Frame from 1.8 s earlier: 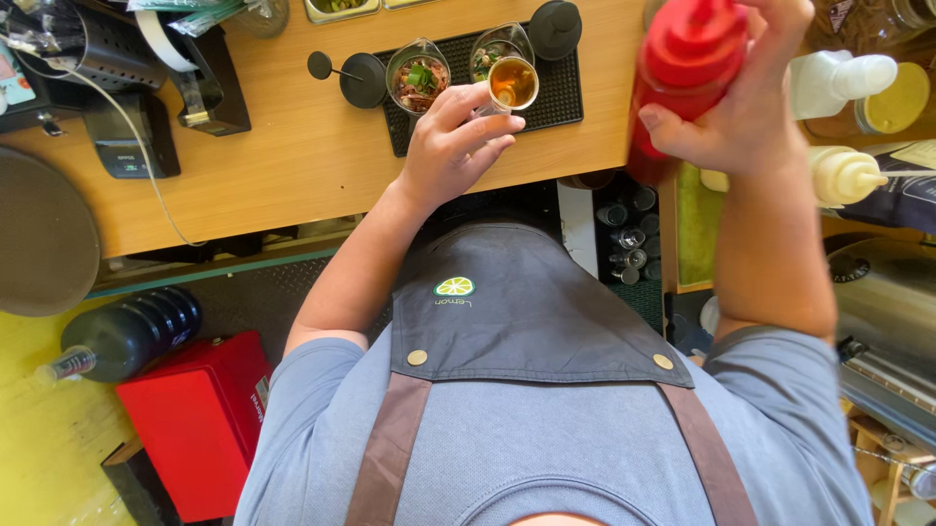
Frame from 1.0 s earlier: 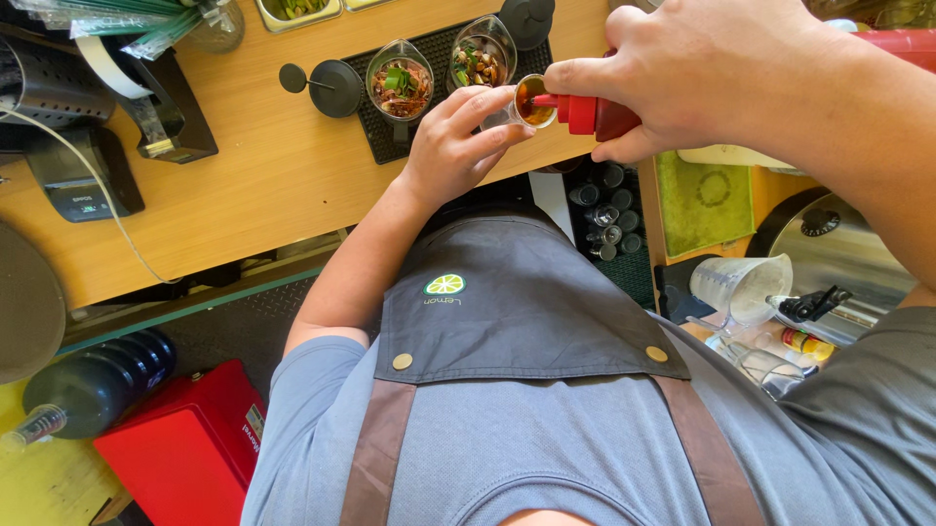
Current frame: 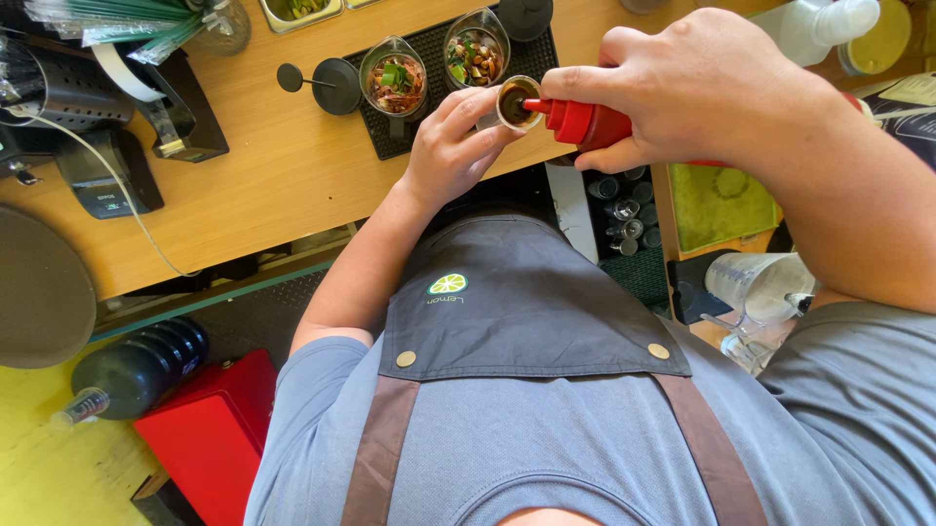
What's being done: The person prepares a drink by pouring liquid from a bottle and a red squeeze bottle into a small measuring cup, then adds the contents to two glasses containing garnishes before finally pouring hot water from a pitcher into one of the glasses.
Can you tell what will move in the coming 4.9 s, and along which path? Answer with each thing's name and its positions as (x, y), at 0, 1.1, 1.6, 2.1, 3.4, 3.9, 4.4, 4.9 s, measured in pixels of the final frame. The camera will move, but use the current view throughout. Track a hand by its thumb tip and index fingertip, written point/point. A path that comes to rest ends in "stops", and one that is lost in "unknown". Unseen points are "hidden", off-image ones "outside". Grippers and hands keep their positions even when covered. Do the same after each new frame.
red squeeze bottle: (614, 129) (713, 184) hidden hidden hidden (765, 111) stops
small metal measuring cup (jigger): (515, 105) (476, 102) (460, 71) (437, 34) outside outside outside outside
clear plastic pitcher: (758, 285) (758, 285) hidden hidden (691, 177) hidden hidden (784, 283)
left hand: (510, 136)/(520, 127) (482, 122)/(477, 81) (442, 77)/(447, 49) (426, 44)/(420, 4) outside outside outside outside
right hand: (588, 178)/(554, 93) (674, 197)/(767, 159) unknown

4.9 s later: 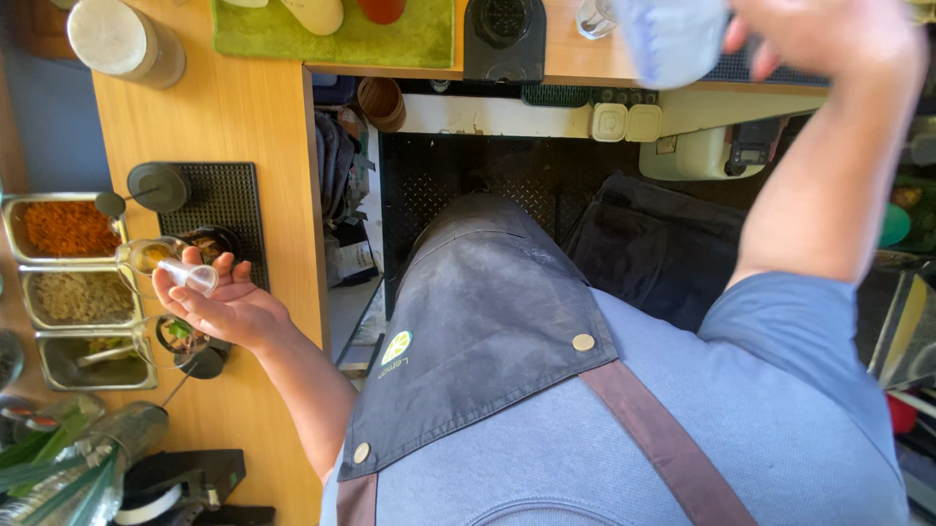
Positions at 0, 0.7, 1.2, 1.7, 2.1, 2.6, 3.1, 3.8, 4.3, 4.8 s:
small metal measuring cup (jigger): (180, 270) (184, 281) (217, 280) (240, 242) (234, 234) (230, 197) (235, 188) (240, 170) (238, 160) (224, 166)
clear plastic pitcher: (670, 37) (542, 11) (556, 52) stops
left hand: (172, 293)/(156, 272) (189, 297)/(171, 275) (238, 270)/(217, 254) (243, 256)/(218, 230) (237, 263)/(206, 229) (326, 297)/(317, 285) (326, 287)/(321, 279) (331, 271)/(329, 265) (335, 247)/(333, 245) (327, 254)/(325, 252)
right hand: (711, 8)/(714, 30) (565, 62)/outside (552, 43)/outside (320, 267)/(279, 246) (232, 263)/(193, 261) (240, 213)/(211, 204) (244, 204)/(221, 191) (249, 178)/(234, 162) (251, 159)/(234, 146) (240, 152)/(217, 144)

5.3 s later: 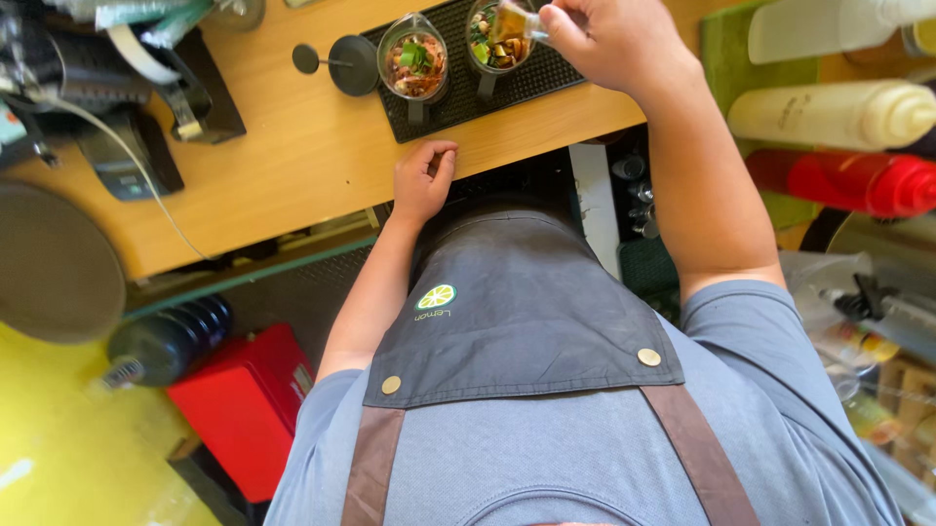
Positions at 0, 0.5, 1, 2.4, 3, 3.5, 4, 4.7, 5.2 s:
small metal measuring cup (jigger): (526, 23) (554, 38) hidden (824, 4) (824, 4) hidden hidden hidden hidden
clear plastic pitcher: (822, 292) (822, 292) (822, 292) (749, 181) (751, 179) (757, 200) (718, 199) (614, 157) (514, 125)
left hand: (451, 152)/(452, 149) (409, 154)/(413, 150) (409, 152)/(410, 150) (798, 174)/(827, 172) (806, 184)/(844, 190) (780, 214)/(781, 192) (784, 186)/(800, 185) (406, 60)/(382, 56) (388, 88)/(391, 97)
right hand: (551, 15)/(563, 27) (554, 68)/(558, 56) unknown

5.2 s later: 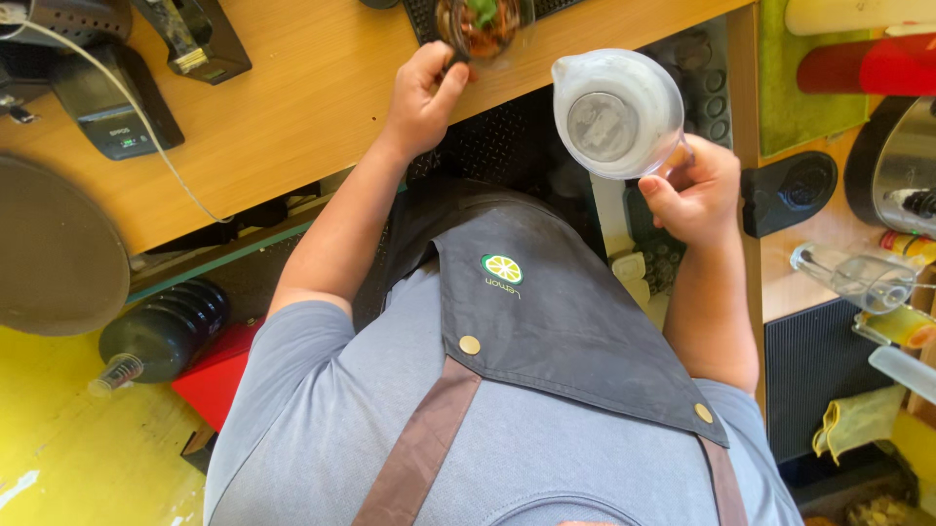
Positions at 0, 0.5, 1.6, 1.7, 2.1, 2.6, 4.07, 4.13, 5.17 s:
clear plastic pitcher: (619, 113) (625, 117) (628, 140) (627, 146) (646, 137) (638, 121) (576, 5) outside outside
glass French press with red herbs: (480, 20) (518, 76) (530, 69) (531, 70) (530, 76) (538, 88) hidden hidden outside
left hand: (460, 63)/(461, 75) (487, 111)/(479, 120) (503, 128)/(487, 123) (503, 128)/(489, 119) (501, 131)/(488, 123) (500, 125)/(493, 132) (429, 34)/(397, 3) (424, 41)/(396, 11) (417, 50)/(403, 23)
right hand: (648, 175)/(656, 170) (669, 176)/(698, 179) (665, 200)/(696, 192) (662, 206)/(693, 197) (668, 200)/(703, 194) (662, 183)/(701, 174) outside outside outside

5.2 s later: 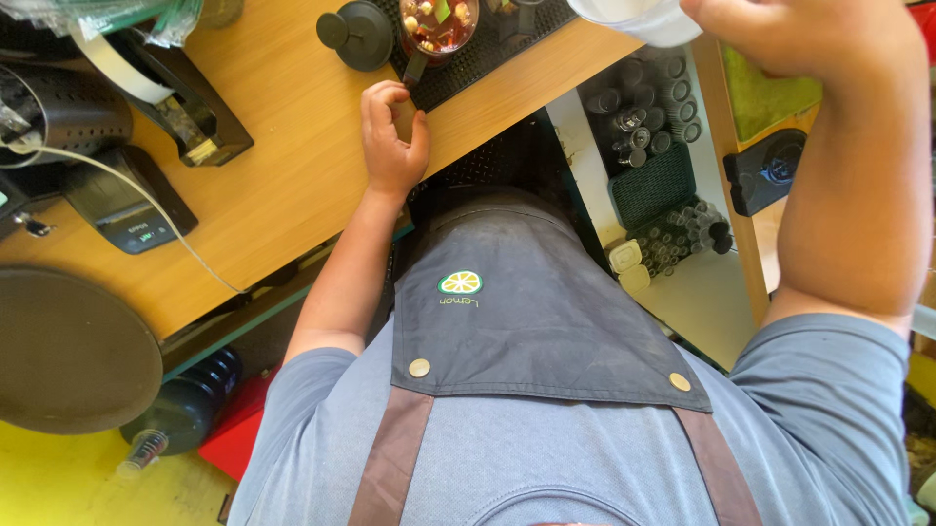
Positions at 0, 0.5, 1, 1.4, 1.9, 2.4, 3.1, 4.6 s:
clear plastic pitcher: (639, 15) (619, 12) (599, 9) (730, 142) (797, 148) (820, 142) hidden (745, 119)
left hand: (420, 112)/(404, 93) (420, 116)/(406, 99) (419, 111)/(404, 127) (554, 163)/(554, 169) (846, 154)/(924, 112) (728, 175)/(747, 151) (501, 213)/(490, 210) (769, 118)/(806, 95)

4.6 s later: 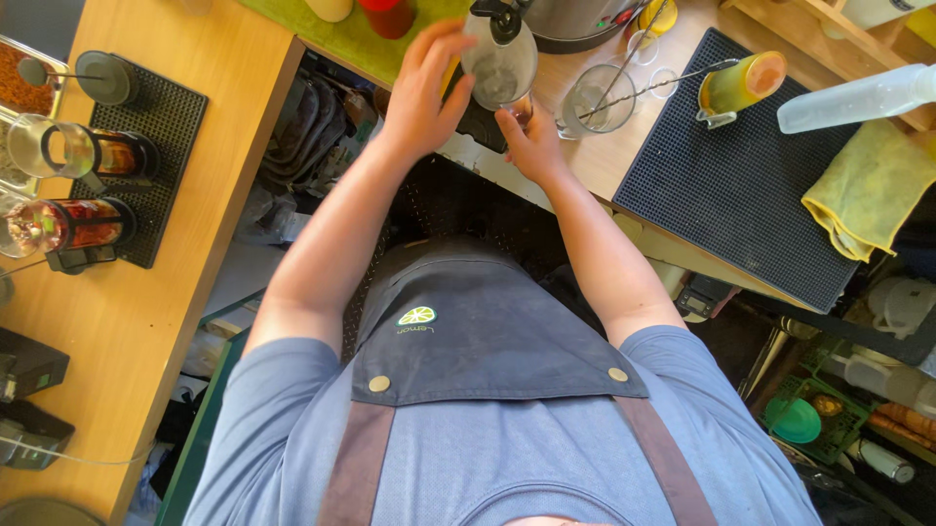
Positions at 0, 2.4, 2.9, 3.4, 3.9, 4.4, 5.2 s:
clear plastic pitcher: (499, 58) (510, 86) (524, 81) (505, 80) (491, 8) (436, 109) (251, 128)
right hand: (500, 113)/(505, 115) (514, 130)/(521, 127) (516, 126)/(524, 124) (516, 122)/(521, 124) (521, 76)/(525, 81) (486, 152)/(496, 149) (268, 119)/(300, 98)

